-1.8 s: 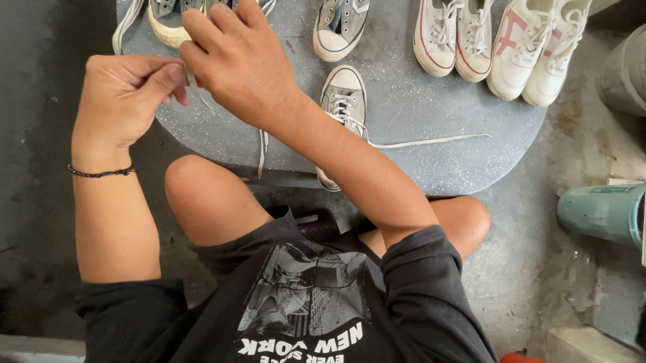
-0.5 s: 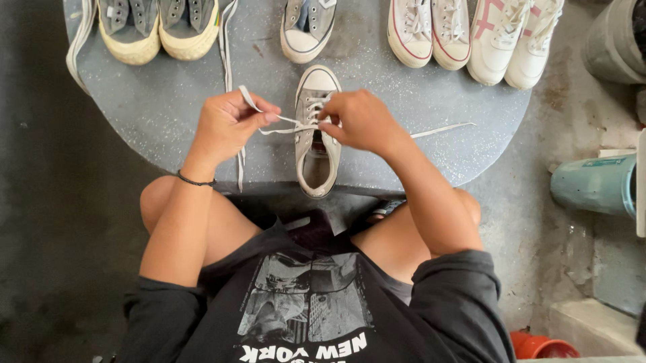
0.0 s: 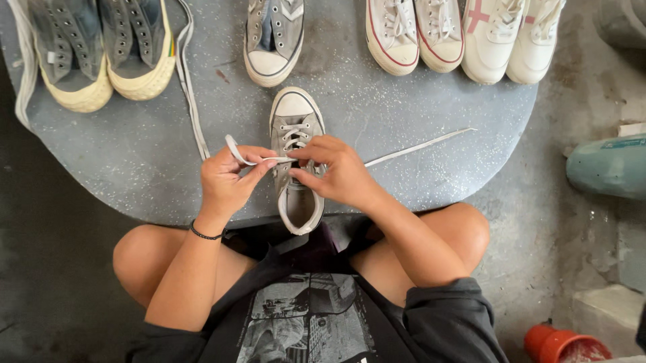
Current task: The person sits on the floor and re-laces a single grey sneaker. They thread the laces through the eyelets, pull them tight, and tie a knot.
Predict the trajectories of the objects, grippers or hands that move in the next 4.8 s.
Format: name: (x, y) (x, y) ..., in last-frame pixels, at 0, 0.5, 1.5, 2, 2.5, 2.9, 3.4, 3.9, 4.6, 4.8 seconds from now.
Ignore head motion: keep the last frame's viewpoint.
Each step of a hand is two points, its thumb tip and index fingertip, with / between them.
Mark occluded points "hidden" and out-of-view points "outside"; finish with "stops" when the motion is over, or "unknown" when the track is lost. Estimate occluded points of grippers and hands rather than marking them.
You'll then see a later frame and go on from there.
grey sneaker with white toe cap: (296, 153) (295, 145) (297, 152) (299, 159) (297, 160) (289, 168) (284, 183) (276, 185) (269, 173) (268, 171)
white shoelace of the grey sneaker: (278, 158) (270, 152) (278, 159) (272, 163) (286, 181) stops
left hand: (268, 162)/(261, 160) (273, 165)/(275, 160) (279, 170)/(278, 157) (241, 154)/(236, 139) (266, 172)/(265, 157) (271, 198)/(266, 204) (259, 182)/(252, 183) (254, 172)/(256, 163) (264, 157)/(255, 136) (267, 194)/(260, 142)
right hand: (296, 172)/(293, 158) (289, 169)/(282, 159) (296, 183)/(296, 169) (310, 176)/(314, 161) (321, 177)/(326, 158) (285, 203)/(299, 197) (321, 212)/(301, 153) (306, 217)/(301, 153) (305, 193)/(308, 156) (297, 198)/(297, 158)

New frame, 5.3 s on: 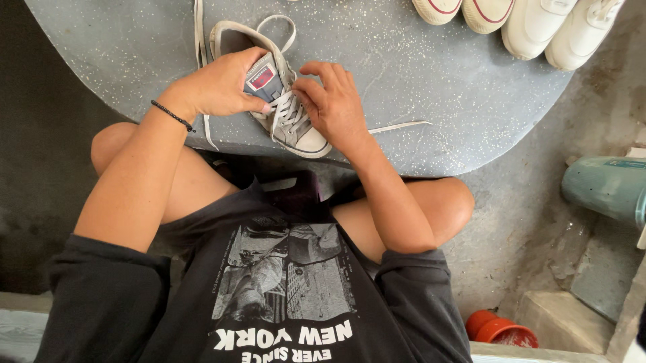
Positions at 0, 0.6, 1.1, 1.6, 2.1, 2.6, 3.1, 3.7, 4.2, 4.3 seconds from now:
grey sneaker with white toe cap: (275, 95) (277, 100) (277, 104) (272, 111) (272, 108) (272, 104) (277, 101) (279, 104) stops
white shoelace of the grey sneaker: (286, 106) (288, 99) (303, 87) (317, 91) (292, 94) (292, 94) (283, 104) (280, 115) stops
left hand: (268, 113)/(274, 60) (257, 104)/(272, 81) (273, 96)/(277, 88) (270, 99)/(276, 91) (260, 120)/(271, 96) (266, 114)/(274, 90) (268, 106)/(272, 86) (273, 111)/(273, 90) (268, 95)/(276, 89) (268, 92)/(276, 92)
right hand: (294, 92)/(294, 82) (296, 85)/(302, 78) (346, 43)/(353, 40) (414, 46)/(416, 45) (371, 39)/(380, 25) (281, 142)/(271, 128) (265, 139)/(261, 129) (258, 161)/(257, 154) (302, 105)/(287, 78) (297, 106)/(282, 85)

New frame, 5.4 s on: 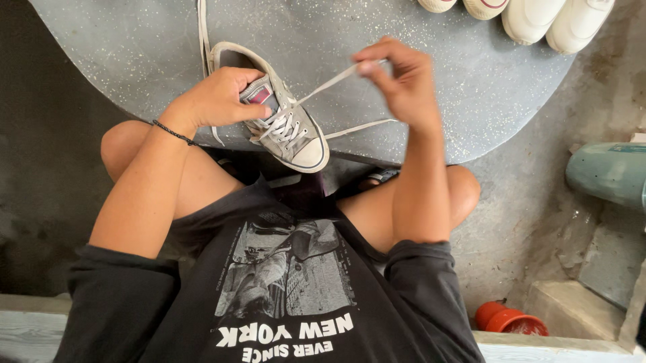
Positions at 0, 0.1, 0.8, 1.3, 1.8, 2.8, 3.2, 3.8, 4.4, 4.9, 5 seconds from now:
white shoelace of the grey sneaker: (315, 93) (333, 86) (380, 66) (339, 148) (317, 198) (280, 157) (270, 135) (275, 129) (271, 130) (268, 137) (268, 138)
left hand: (266, 114)/(275, 90) (264, 121)/(272, 90) (266, 111)/(272, 87) (267, 103)/(262, 88) (256, 110)/(263, 84) (277, 175)/(274, 167) (260, 144)/(262, 139) (266, 135)/(265, 137) (255, 133)/(254, 126) (260, 124)/(260, 121) (261, 124)/(260, 123)
right hand: (359, 68)/(359, 60) (417, 42)/(417, 38) (564, 10)/outside (353, 144)/(370, 126) (323, 193)/(327, 171) (282, 158)/(284, 149) (291, 125)/(290, 114) (276, 103)/(254, 71) (263, 108)/(263, 97) (273, 92)/(278, 96) (273, 93)/(279, 97)

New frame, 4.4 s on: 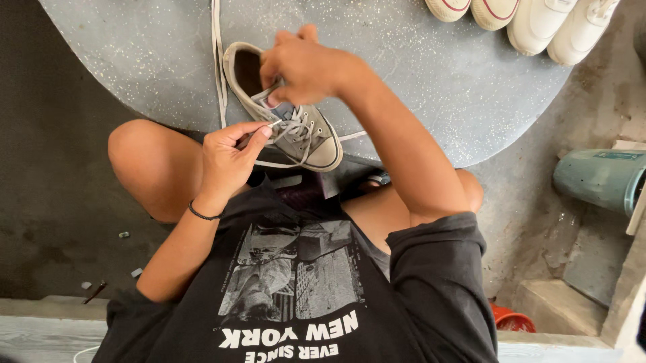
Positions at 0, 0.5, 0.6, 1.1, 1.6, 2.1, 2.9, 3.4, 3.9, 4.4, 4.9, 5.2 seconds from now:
grey sneaker with white toe cap: (283, 113) (286, 114) (286, 114) (286, 118) (288, 116) (291, 115) (293, 111) (293, 111) (290, 113) (292, 117) (296, 111) (297, 111)
white shoelace of the grey sneaker: (283, 129) (278, 137) (278, 137) (277, 137) (277, 136) (281, 137) (289, 132) (293, 136) (289, 140) (290, 141) (298, 135) (298, 131)
left hand: (266, 132)/(265, 125) (271, 122)/(271, 120) (271, 123)/(271, 122) (270, 121)/(269, 121) (273, 118)/(273, 117) (276, 121)/(280, 121) (289, 124)/(284, 116) (288, 117)/(278, 94) (279, 131)/(299, 86) (292, 120)/(302, 85) (296, 113)/(300, 83) (296, 114)/(301, 82)
right hand: (277, 107)/(276, 96) (287, 92)/(291, 96) (287, 92)/(292, 96) (292, 116)/(291, 101) (292, 113)/(293, 96) (290, 109)/(295, 92) (316, 112)/(317, 94) (305, 127)/(306, 119) (303, 129)/(304, 117) (307, 128)/(306, 117) (308, 122)/(310, 113) (315, 115)/(317, 111)

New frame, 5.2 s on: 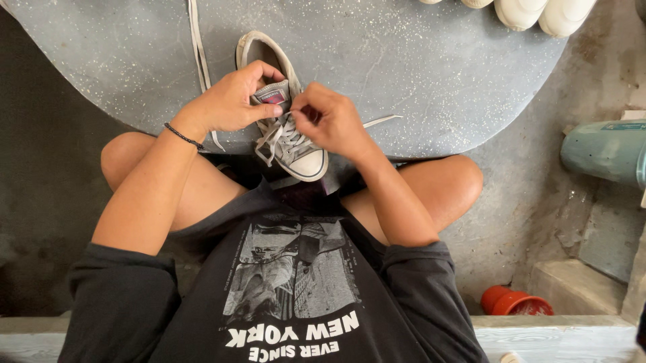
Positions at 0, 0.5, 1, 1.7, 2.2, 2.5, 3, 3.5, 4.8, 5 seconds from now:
white shoelace of the grey sneaker: (281, 131) (330, 83) (373, 84) (290, 132) (285, 135) (288, 127) (288, 127) (305, 96) (365, 78) (362, 78)
left hand: (279, 114)/(281, 81) (276, 113)/(281, 82) (277, 113)/(280, 85) (273, 123)/(279, 82) (274, 123)/(278, 80) (271, 121)/(274, 82) (270, 120)/(276, 82) (281, 118)/(268, 109) (278, 94)/(254, 111) (277, 95)/(258, 111)
right hand: (296, 113)/(298, 109) (430, 20)/(429, 19) (563, 12)/(558, 22) (291, 125)/(286, 114) (297, 130)/(297, 121) (304, 122)/(301, 113) (303, 120)/(297, 113) (332, 82)/(326, 74) (521, 8)/(526, 6) outside

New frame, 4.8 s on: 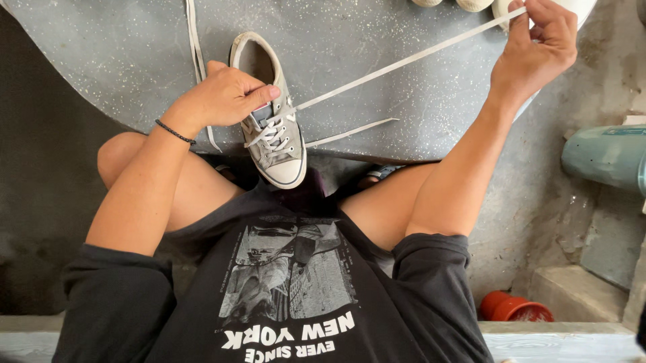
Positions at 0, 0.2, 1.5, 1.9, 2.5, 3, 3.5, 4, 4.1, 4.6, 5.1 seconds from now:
grey sneaker with white toe cap: (268, 113) (267, 113) (263, 115) (263, 115) (260, 115) (262, 115) (265, 113) (267, 110) (265, 106) (283, 97) (285, 96)
white shoelace of the grey sneaker: (363, 80) (360, 79) (269, 132) (263, 130) (269, 125) (269, 125) (269, 125) (269, 125) (269, 125) (294, 107) (281, 106)
left hand: (276, 95)/(252, 112) (274, 96)/(257, 112) (261, 148)/(246, 141) (247, 138)/(239, 133) (235, 112)/(233, 88) (269, 101)/(259, 98) (268, 93)/(261, 93) (261, 78)/(254, 79) (258, 79)/(254, 81) (245, 84)/(255, 86) (248, 81)/(253, 79)
right hand: (517, 8)/(522, 6) outside (389, 51)/(395, 17) (274, 105)/(263, 85) (281, 102)/(276, 93) (283, 98)/(282, 91) (282, 97)/(279, 79) (287, 124)/(303, 117) (277, 140)/(301, 137) (288, 130)/(298, 137) (258, 159)/(264, 157)

